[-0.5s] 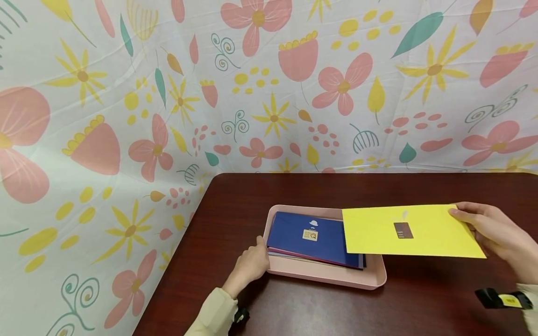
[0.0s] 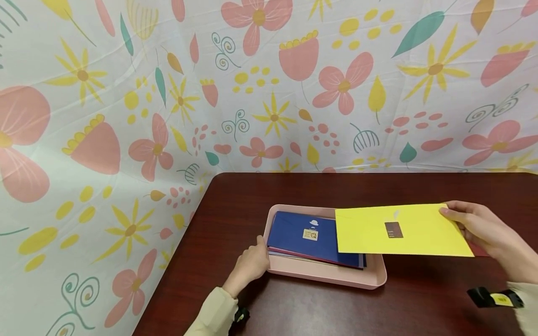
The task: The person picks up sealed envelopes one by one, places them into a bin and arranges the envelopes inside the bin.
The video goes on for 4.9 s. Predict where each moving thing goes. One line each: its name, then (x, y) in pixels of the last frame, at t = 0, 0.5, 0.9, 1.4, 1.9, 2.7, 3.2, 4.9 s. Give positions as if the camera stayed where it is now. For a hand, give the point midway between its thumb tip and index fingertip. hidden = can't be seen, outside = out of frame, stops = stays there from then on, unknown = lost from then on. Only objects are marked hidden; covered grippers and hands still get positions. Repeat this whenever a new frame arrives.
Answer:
yellow envelope: (396, 231) (383, 231) (372, 231) (364, 231) (349, 232) (327, 235) (320, 235) (317, 237)
dark red envelope: (478, 250) (478, 250) (478, 250) (478, 250) (478, 250) (478, 250) (478, 250) (424, 232)

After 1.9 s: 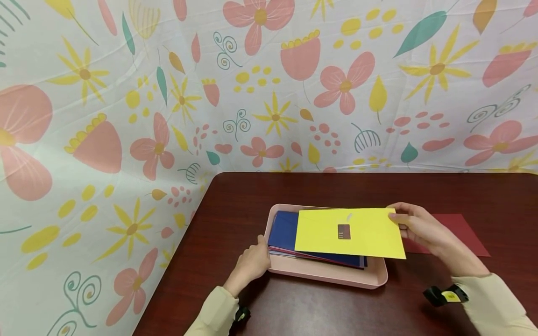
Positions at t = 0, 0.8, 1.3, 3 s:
yellow envelope: (350, 231) (328, 235) (321, 235) (318, 237)
right hand: (393, 212) (373, 221) (367, 228) (466, 224)

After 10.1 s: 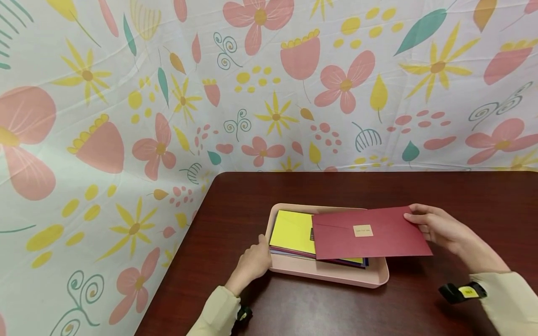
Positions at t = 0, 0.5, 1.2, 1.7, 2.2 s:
dark red envelope: (370, 232) (361, 230) (341, 230) (328, 231) (322, 232)
right hand: (411, 214) (405, 213) (386, 217) (377, 220) (372, 222)

